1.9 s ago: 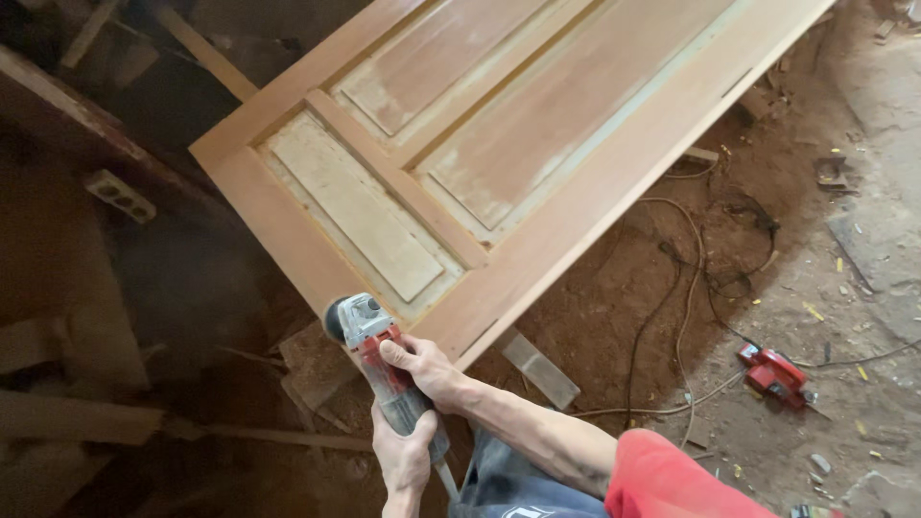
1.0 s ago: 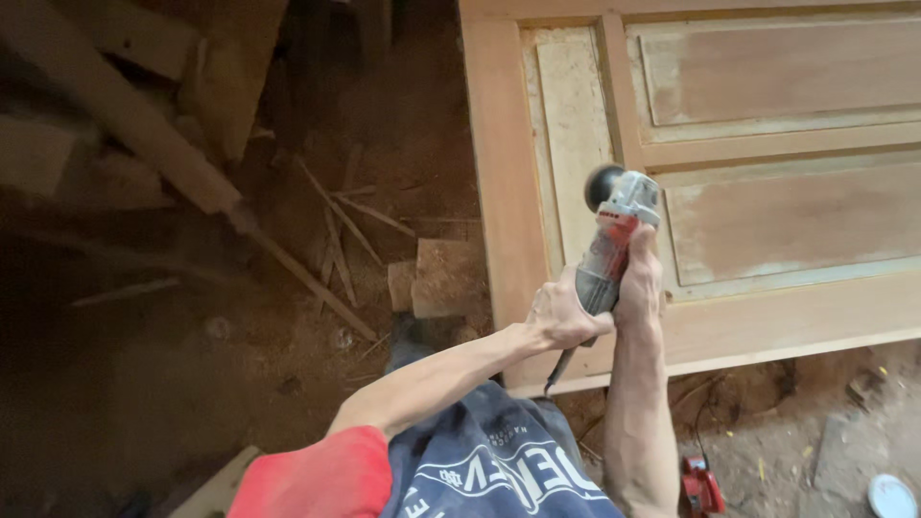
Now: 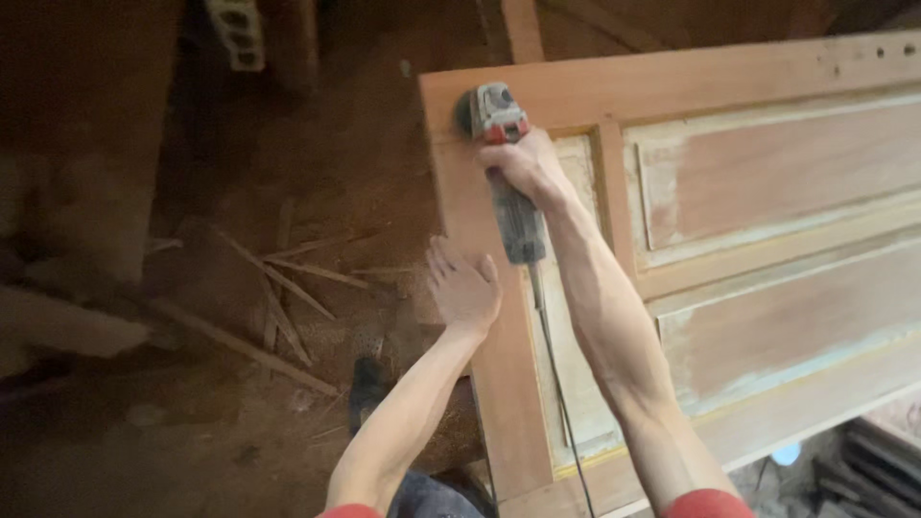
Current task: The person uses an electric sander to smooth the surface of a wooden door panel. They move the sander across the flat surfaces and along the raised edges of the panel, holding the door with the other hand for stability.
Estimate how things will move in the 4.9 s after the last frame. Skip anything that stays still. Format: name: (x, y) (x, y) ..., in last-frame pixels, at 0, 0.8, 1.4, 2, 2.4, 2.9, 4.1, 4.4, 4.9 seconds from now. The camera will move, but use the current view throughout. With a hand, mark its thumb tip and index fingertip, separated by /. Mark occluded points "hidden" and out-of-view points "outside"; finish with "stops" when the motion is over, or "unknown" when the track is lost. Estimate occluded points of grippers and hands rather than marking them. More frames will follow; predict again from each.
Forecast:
red and gray electric sander: (509, 170) (553, 139) (494, 149) (597, 206) (607, 375) (602, 417) (581, 365) (572, 343) (574, 306)
left hand: (488, 258)/(438, 237) (486, 223)/(428, 200) (487, 223)/(431, 202) (490, 229)/(442, 208) (494, 234)/(443, 218) (518, 313)/(496, 287) (507, 328)/(485, 291) (510, 326)/(489, 289) (514, 326)/(495, 288)
right hand: (485, 154)/(490, 137) (532, 124)/(537, 114) (466, 137)/(473, 125) (577, 196)/(582, 183) (588, 364)/(603, 346) (585, 409)/(592, 391) (564, 355)/(564, 337) (562, 332)/(564, 316) (559, 299)/(563, 287)

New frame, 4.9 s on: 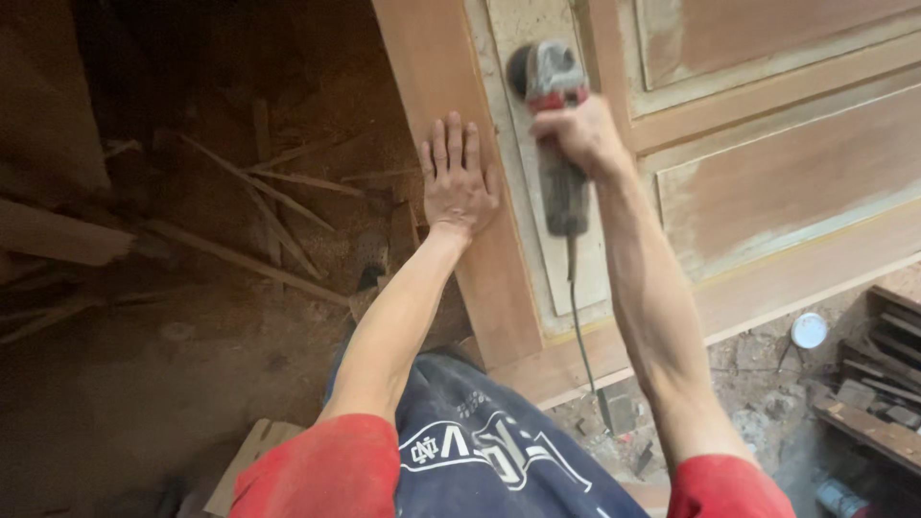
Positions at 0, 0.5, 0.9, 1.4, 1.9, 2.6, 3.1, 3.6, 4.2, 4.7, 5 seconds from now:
red and gray electric sander: (558, 134) (555, 91) (553, 70) (573, 62) (573, 65) (580, 114) (564, 123) (551, 113) (589, 90) (580, 158) (580, 153)
right hand: (541, 125)/(546, 112) (535, 82)/(542, 72) (536, 45)/(545, 22) (544, 46)/(549, 35) (552, 49)/(562, 40) (563, 93)/(567, 82) (551, 96)/(554, 76) (539, 86)/(551, 69) (565, 76)/(567, 63) (555, 149)/(560, 138) (553, 152)/(559, 137)

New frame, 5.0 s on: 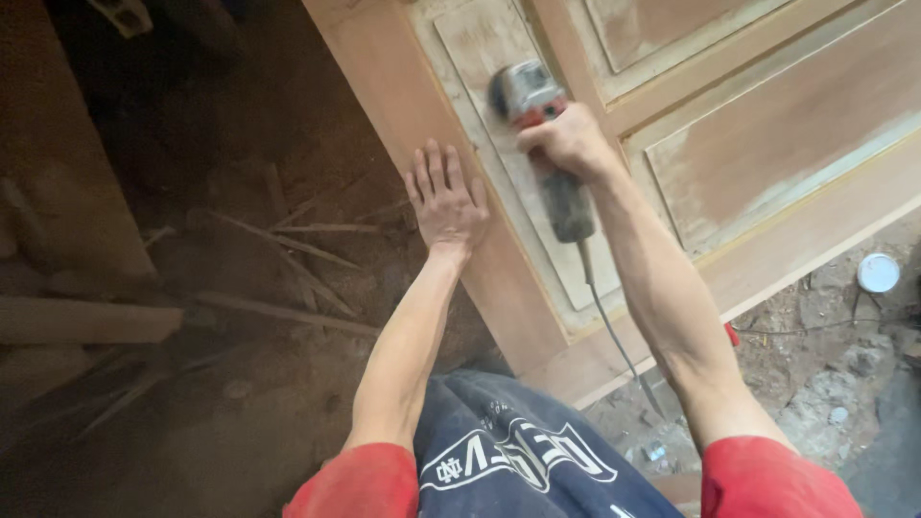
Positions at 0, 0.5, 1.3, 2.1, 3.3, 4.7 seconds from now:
red and gray electric sander: (548, 148) (533, 144) (579, 172) (590, 204) (589, 259) (596, 265)
right hand: (520, 156)/(524, 139) (509, 146)/(517, 134) (544, 178)/(549, 164) (553, 211)/(556, 195) (569, 257)/(576, 243) (572, 261)/(578, 248)

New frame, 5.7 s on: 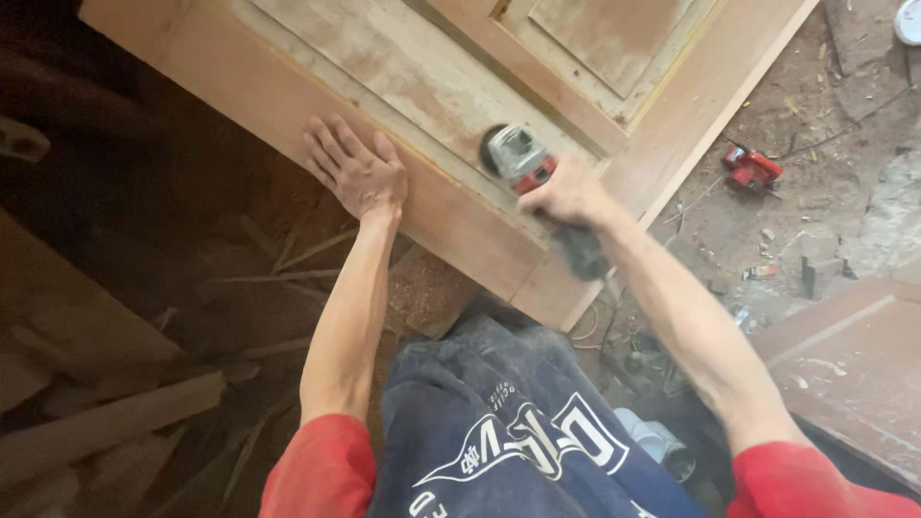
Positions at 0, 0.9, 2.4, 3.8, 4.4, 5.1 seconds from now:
red and gray electric sander: (550, 199) (562, 176) (593, 209) (596, 202) (500, 112) outside
left hand: (382, 133)/(332, 113) (418, 148)/(370, 123) (420, 154)/(373, 129) (419, 148)/(371, 125) (427, 145)/(376, 116) (425, 133)/(377, 98)
right hand: (528, 190)/(537, 166) (525, 197)/(535, 178) (568, 216)/(569, 195) (570, 195)/(576, 184) (471, 111)/(477, 95) outside

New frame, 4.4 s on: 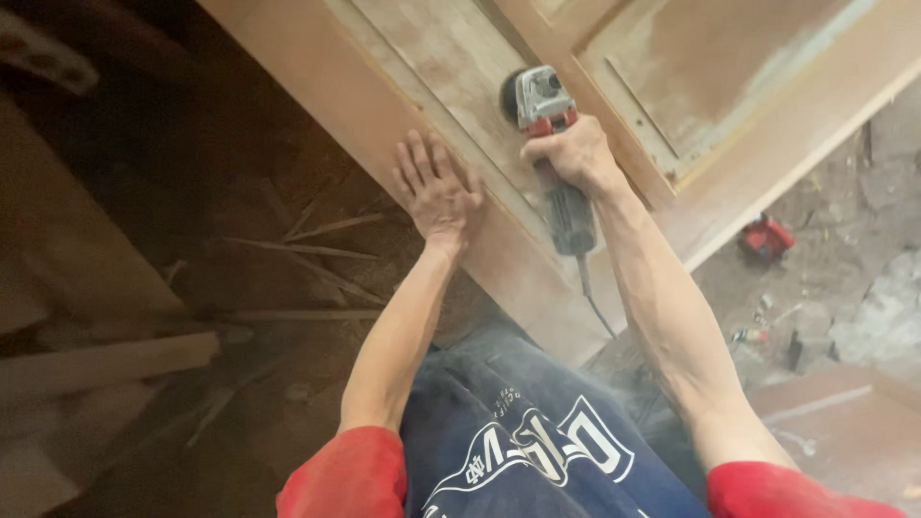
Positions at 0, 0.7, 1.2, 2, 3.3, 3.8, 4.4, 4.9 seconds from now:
red and gray electric sander: (555, 158) outside (519, 66) (662, 257) (505, 132) (612, 213) (673, 242) (682, 256)
left hand: (473, 172)/(429, 135) (473, 161)/(435, 118) (480, 158)/(440, 117) (493, 174)/(448, 144) (475, 174)/(440, 145) (479, 164)/(438, 136) (550, 156)/(518, 116) (513, 206)/(491, 165)
right hand: (528, 152)/(536, 136) outside (483, 58)/(487, 39) (637, 253)/(643, 240) (478, 137)/(489, 127) (586, 210)/(594, 202) (657, 251)/(677, 218) (659, 250)/(668, 231)

